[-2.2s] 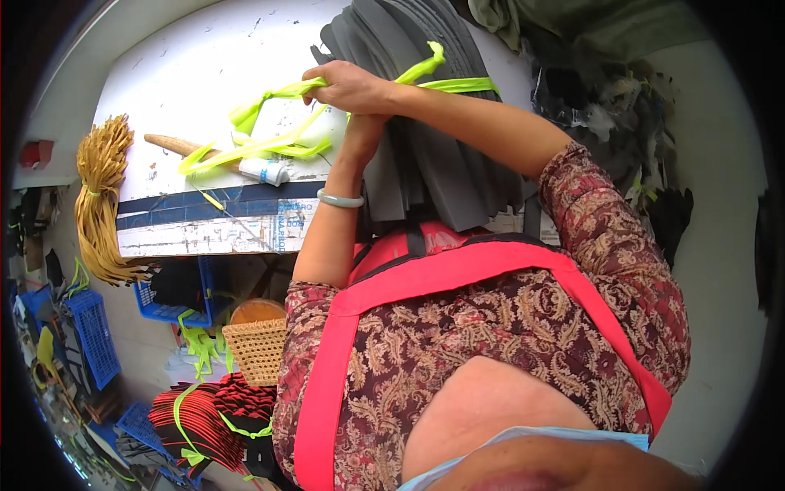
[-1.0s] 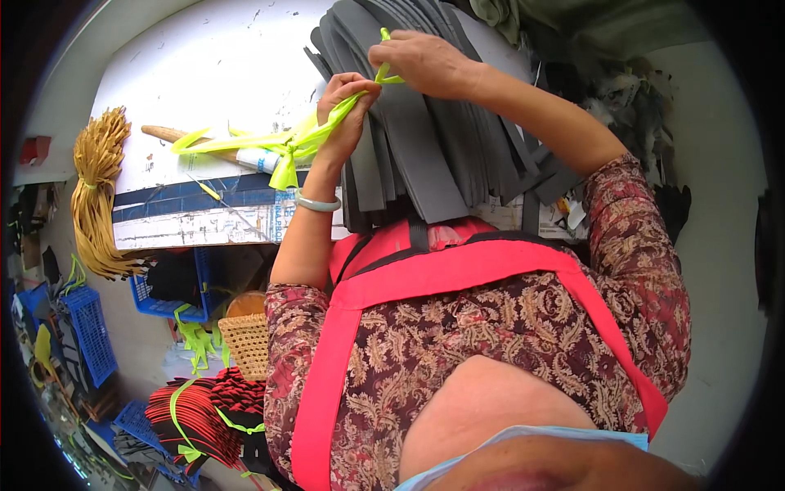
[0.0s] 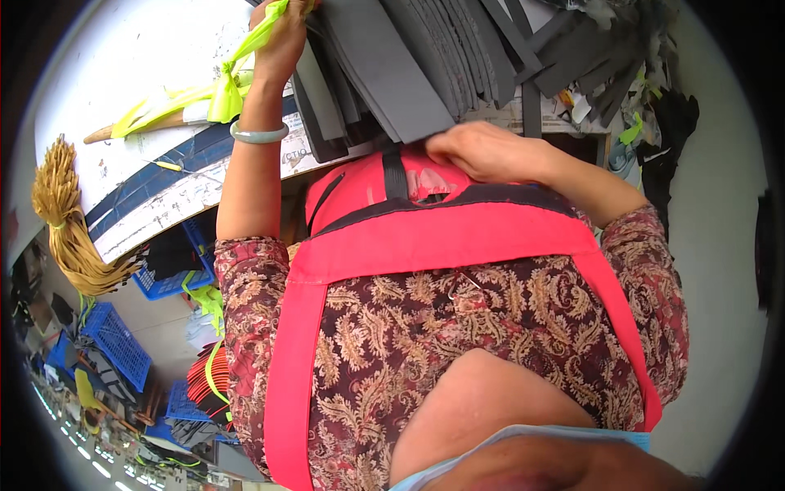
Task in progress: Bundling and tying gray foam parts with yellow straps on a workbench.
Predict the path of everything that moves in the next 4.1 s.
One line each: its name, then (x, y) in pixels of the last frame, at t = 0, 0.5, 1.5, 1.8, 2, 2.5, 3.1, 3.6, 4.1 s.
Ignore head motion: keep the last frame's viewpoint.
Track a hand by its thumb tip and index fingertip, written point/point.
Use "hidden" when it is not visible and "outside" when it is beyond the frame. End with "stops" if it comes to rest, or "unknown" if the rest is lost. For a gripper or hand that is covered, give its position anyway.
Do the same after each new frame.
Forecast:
large stack of gray foam parts: (399, 55) (401, 52) (309, 16) stops
neon yellow tie strap: (280, 9) (294, 6) outside outside outside outside outside outside outside
knotted neon yellow strap scrap: (226, 86) (237, 72) (226, 81) (225, 84) (203, 67) (147, 26) hidden hidden hidden
left hand: outside outside outside/(301, 1) outside (246, 8)/outside outside outside outside outside
right hand: (449, 157)/(443, 156) (343, 172)/(316, 169) (393, 24)/(372, 8) outside outside outside outside outside outside

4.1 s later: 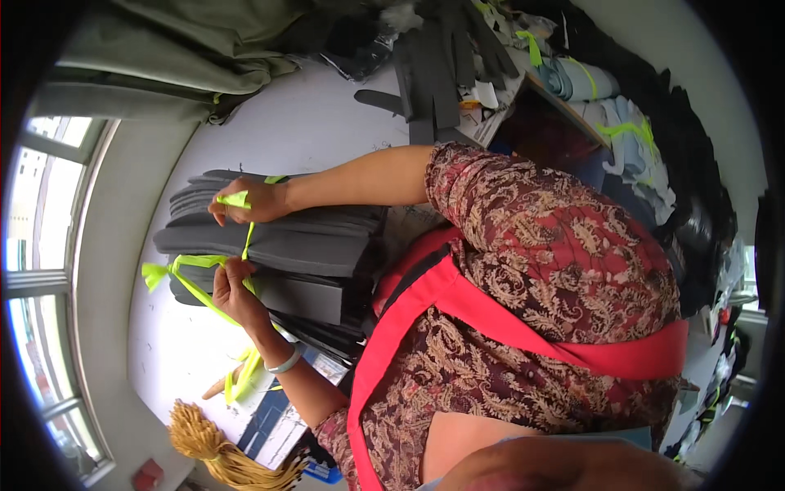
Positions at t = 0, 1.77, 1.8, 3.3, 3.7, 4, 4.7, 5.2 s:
neon yellow tie strap: (249, 233) (249, 237) (248, 237) (247, 240) (246, 244) (252, 230) (228, 298) (228, 298)
knotted neon yellow strap scrap: (159, 273) (306, 332) (304, 331) (282, 325) (276, 318) (272, 266) hidden hidden
left hand: (230, 261)/(241, 262) (241, 252)/(237, 248) (241, 250)/(237, 246) (236, 250)/(231, 244) (231, 250)/(230, 243) (256, 272)/(256, 265) (289, 335)/(271, 330) (276, 357)/(258, 350)
right hand: (210, 213)/(227, 224) (244, 247)/(236, 246) (236, 233)/(230, 231) (240, 242)/(236, 238) (235, 241)/(233, 239) (230, 208)/(229, 206) (432, 124)/(429, 121) (444, 110)/(455, 112)

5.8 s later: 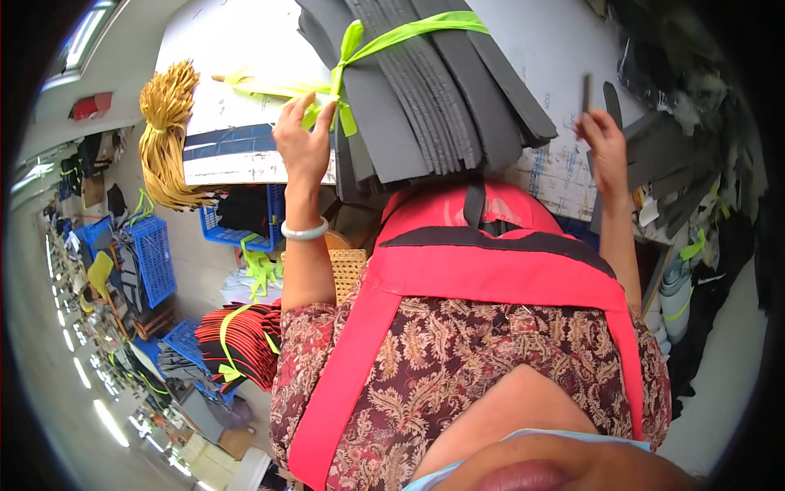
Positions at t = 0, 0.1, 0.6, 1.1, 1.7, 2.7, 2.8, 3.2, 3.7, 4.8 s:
neon yellow tie strap: (374, 47) (380, 42) (401, 43) (402, 43) (406, 41) (396, 41) (395, 41) (395, 37) (391, 34) (394, 41)
knotted neon yellow strap scrap: (340, 108) (344, 106) (389, 105) (390, 107) (392, 111) (381, 107) (382, 106) (380, 106) (379, 109) (366, 98)
flat metal knife blade: (585, 98) (522, 65) (392, 79) (385, 85) (383, 81) (373, 75) (372, 74) (371, 72) (366, 76) (342, 111)
left hand: (328, 105)/(316, 97) (344, 97)/(334, 95) (384, 91)/(383, 92) (383, 91)/(387, 86) (387, 93)/(391, 85) (372, 85)/(366, 80) (371, 84)/(366, 80) (367, 81)/(362, 77) (370, 83)/(365, 79) (359, 101)/(360, 81)
right hand: (586, 118)/(581, 114) (537, 87)/(533, 91) (413, 73)/(414, 66) (409, 81)/(401, 74) (409, 88)/(399, 75) (394, 81)/(400, 70) (394, 81)/(400, 71) (389, 81)/(392, 70) (383, 82)/(388, 74) (378, 116)/(372, 105)

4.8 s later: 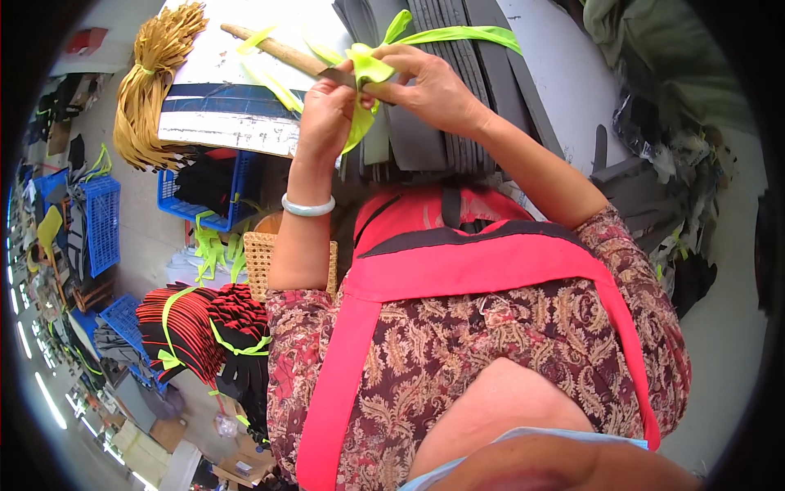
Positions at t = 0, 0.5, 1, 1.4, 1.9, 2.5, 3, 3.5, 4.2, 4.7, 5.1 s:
large stack of gray foam parts: (435, 83) (435, 83) (435, 83) (435, 83) (435, 83) (435, 83) (435, 83) (435, 83) (435, 83) (371, 65) outside
neon yellow tie strap: (399, 42) (397, 40) (396, 40) (391, 43) (416, 35) (416, 35) (416, 35) (416, 35) (416, 35) (344, 10) outside
long neon yellow strap: (276, 86) (276, 86) (276, 86) (276, 86) (276, 86) (276, 86) (303, 37) outside outside (259, 90) outside
knotted neon yellow strap scrap: (365, 74) (368, 98) (373, 88) (367, 92) (323, 91) hidden hidden hidden hidden hidden hidden
flat metal knife blade: (341, 77) (341, 73) (356, 68) (343, 73) (358, 87) (336, 153) (515, 46) (581, 218) hidden hidden hidden
left hand: (356, 78)/(362, 61) (355, 75)/(374, 73) (378, 90)/(389, 97) (368, 104)/(381, 114) (307, 97)/(328, 81) (30, 221)/(32, 202) (304, 50)/(322, 48) outside (420, 7)/outside (276, 72)/(288, 73) outside
right hand: (375, 90)/(371, 80) (395, 82)/(382, 75) (389, 77)/(392, 98) (385, 80)/(384, 100) (389, 94)/(380, 104) (359, 158)/(369, 173) (523, 93)/(487, 91) (586, 220)/(578, 220) (490, 104)/(496, 82) (468, 80)/(456, 63) (558, 17)/(557, 9)

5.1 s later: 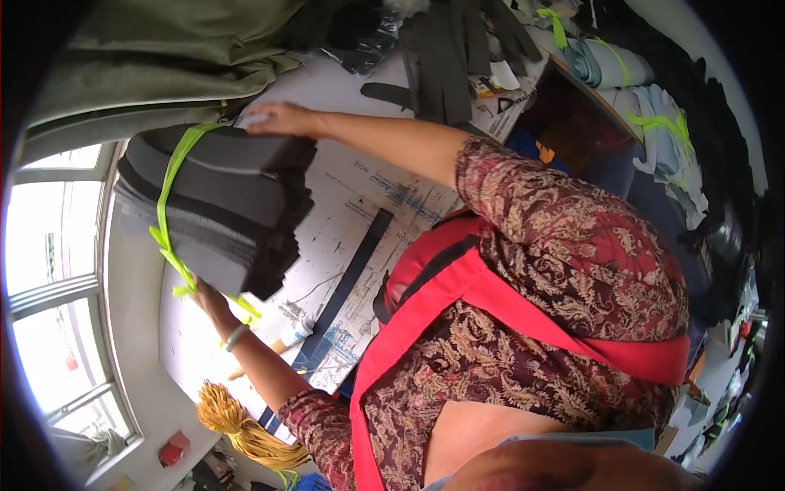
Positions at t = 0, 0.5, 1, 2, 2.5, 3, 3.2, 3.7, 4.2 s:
large stack of gray foam parts: (215, 209) (231, 199) stops
neon yellow tie strap: (163, 203) (187, 184) stops
long neon yellow strap: (215, 295) (339, 184) (429, 202) (449, 216) stops
small bunch of gray foam strips: (439, 59) (439, 59) (439, 59) (461, 55) (463, 64) (465, 84) (444, 117) (355, 158) (354, 158)
left hand: (189, 268)/(191, 262) (348, 217)/(330, 196) (335, 265)/(334, 247) (371, 220)/(376, 211) (380, 146)/(380, 129) (406, 129)/(401, 117) (431, 129)/(436, 117) (355, 168)/(359, 162) (361, 178)/(372, 171)
right hand: (256, 127)/(254, 117) (343, 227)/(340, 229) (503, 166)/(505, 179) (539, 18)/(557, 13) (515, 22)/(516, 22) (520, 71)/(515, 61) (457, 108)/(452, 93) (424, 101)/(428, 83) (393, 175)/(392, 156)

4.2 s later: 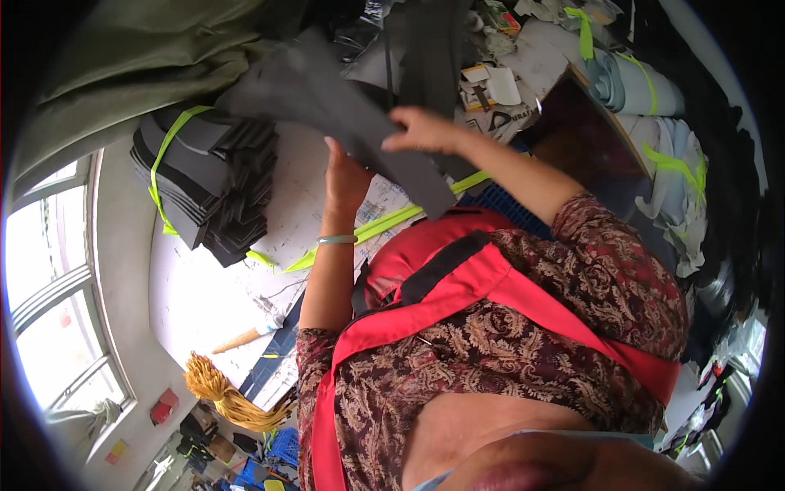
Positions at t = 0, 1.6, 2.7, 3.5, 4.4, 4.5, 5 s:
small bunch of gray foam strips: (343, 117) (305, 150) (309, 137) (297, 133) (267, 167) (262, 181) (291, 185)
curved gray foam strip: hidden hidden (442, 31) outside (378, 98) (388, 111) (393, 108)
curved gray foam strip: (448, 78) (448, 78) (448, 78) (448, 78) (408, 131) (403, 137) (378, 124)
left hand: (349, 144)/(362, 135) (303, 158)/(310, 145) (307, 152)/(323, 141) (316, 160)/(317, 142) (290, 196)/(284, 172) (285, 210)/(280, 186) (286, 194)/(290, 179)
right hand: (386, 140)/(385, 119) (382, 65)/(406, 44) (336, 132)/(343, 91) (440, 8)/(446, 11) (423, 134)/(421, 100) (428, 143)/(431, 111) (391, 61)/(397, 37)

